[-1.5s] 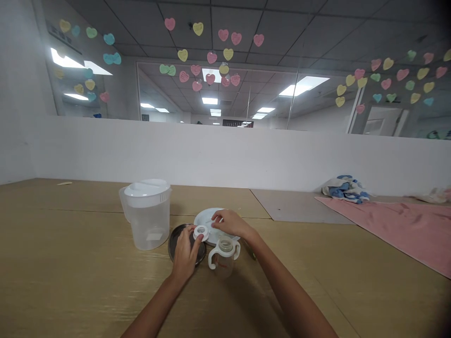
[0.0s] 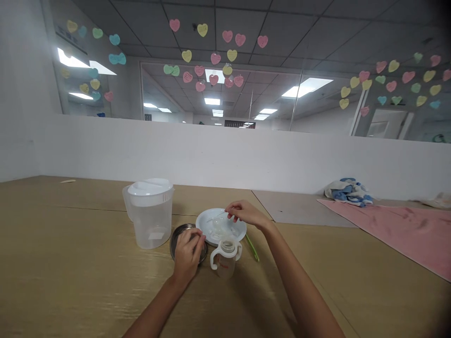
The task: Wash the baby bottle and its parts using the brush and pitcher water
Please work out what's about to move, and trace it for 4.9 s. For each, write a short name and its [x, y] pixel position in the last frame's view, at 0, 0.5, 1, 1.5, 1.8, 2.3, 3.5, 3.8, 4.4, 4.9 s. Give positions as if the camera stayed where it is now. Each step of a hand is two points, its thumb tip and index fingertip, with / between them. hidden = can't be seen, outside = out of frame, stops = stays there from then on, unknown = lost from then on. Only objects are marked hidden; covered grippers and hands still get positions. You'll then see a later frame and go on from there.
translucent plastic pitcher with white lid: [151, 214] [157, 207] [163, 201] [175, 209] stops
right hand: [228, 210]/[226, 214] [256, 218]/[251, 221] [259, 232]/[255, 235] [256, 234]/[253, 237] stops

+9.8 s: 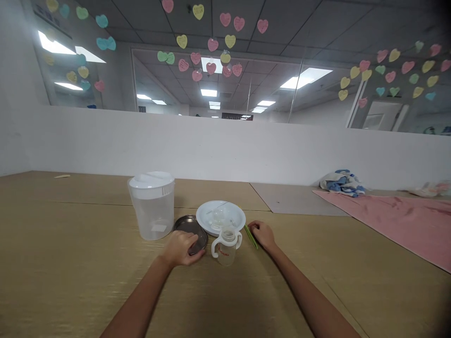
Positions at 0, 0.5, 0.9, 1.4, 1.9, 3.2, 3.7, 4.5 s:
yellow sponge brush with green handle: [251, 234] [251, 234] [246, 232] [254, 210] [246, 203] [245, 204] [239, 207] [232, 216]
weighted bottle straw with round disc: hidden hidden hidden hidden [223, 218] hidden [186, 228] [186, 228]
clear dome bottle cap: [216, 218] [216, 218] [216, 218] [216, 218] [216, 218] [216, 218] [215, 204] [189, 213]
left hand: [202, 249]/[192, 248] [210, 246]/[202, 247] [216, 248]/[214, 245] [229, 218]/[228, 221] [220, 208]/[221, 209] [209, 212]/[209, 211] [216, 208]/[215, 200] [194, 215]/[185, 205]
right hand: [254, 228]/[249, 228] [247, 224]/[250, 235] [244, 231]/[248, 237] [258, 219]/[254, 224] [252, 216]/[247, 210] [254, 218]/[249, 211] [250, 219]/[245, 214] [250, 225]/[242, 218]

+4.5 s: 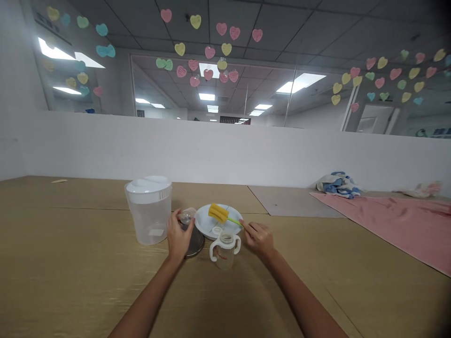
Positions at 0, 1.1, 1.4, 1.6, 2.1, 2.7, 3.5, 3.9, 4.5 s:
white bottle collar ring: [217, 231] [217, 231] [217, 231] [217, 231] [217, 231] [217, 231] [217, 224] [218, 214] [187, 224]
yellow sponge brush with green handle: [230, 219] [238, 213] [237, 214] [230, 220] [232, 220] [232, 219] [237, 215] stops
clear silicone bottle nipple: hidden [217, 226] [212, 217] [206, 219] [188, 230] [191, 234] hidden hidden hidden
left hand: [192, 218]/[182, 209] [221, 223]/[222, 228] [211, 217]/[213, 217] [206, 219]/[205, 220] [188, 229]/[194, 229] [192, 235]/[199, 234] [215, 225]/[217, 226] [220, 219]/[220, 218] [185, 227]/[186, 226]

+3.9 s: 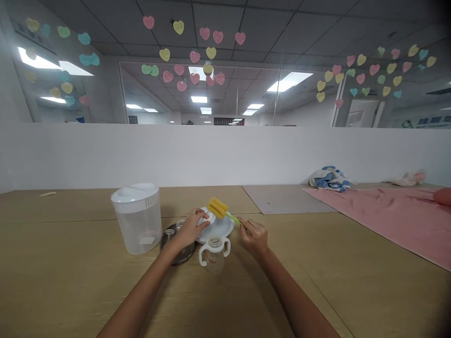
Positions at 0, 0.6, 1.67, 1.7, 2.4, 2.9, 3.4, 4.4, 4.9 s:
clear baby bottle with white handles: [214, 255] [214, 255] [216, 259] [213, 255] [173, 231] [183, 234] [176, 229] [204, 254] [212, 256]
white bottle collar ring: [207, 218] [176, 231] [180, 243] stops
yellow sponge brush with green handle: [228, 215] [214, 217] [220, 214] [221, 214] [187, 237] [185, 241] [185, 236] [231, 227] [229, 227]
left hand: [208, 222]/[209, 222] [174, 233]/[175, 232] [217, 260]/[210, 241] [214, 256]/[206, 237] [181, 236]/[184, 220] [186, 238]/[196, 226] [181, 233]/[189, 219] [203, 257]/[197, 233] [214, 263]/[210, 237]
right hand: [244, 225]/[237, 219] [243, 225]/[237, 220] [241, 225]/[237, 219] [241, 225]/[237, 220] [225, 236]/[227, 230] [221, 239]/[225, 233] [221, 236]/[227, 233] [244, 228]/[247, 232] [242, 232]/[245, 234]

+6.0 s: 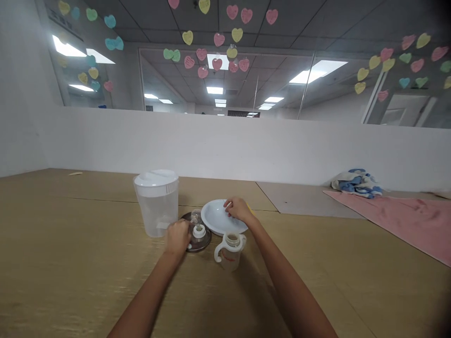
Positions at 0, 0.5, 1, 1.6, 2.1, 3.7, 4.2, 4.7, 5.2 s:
thin wire straw brush: [229, 207] hidden [213, 191] [203, 198] [199, 206] [192, 222] [185, 233] [188, 222] [201, 215]
weighted bottle straw with round disc: [187, 239] [194, 223] [201, 220] [204, 224] [203, 224] [202, 222] [201, 220] [199, 218] [202, 223]
left hand: [187, 227]/[190, 228] [199, 220]/[200, 216] [210, 222]/[208, 222] [207, 225]/[210, 225] [207, 225]/[211, 225] [203, 224]/[207, 225] unknown
right hand: [229, 210]/[224, 208] [225, 195]/[223, 192] [203, 211]/[201, 209] [205, 213]/[200, 213] [203, 214]/[202, 214] [183, 236]/[182, 216] [177, 251]/[185, 246] [184, 231]/[185, 215] [195, 219]/[189, 207]

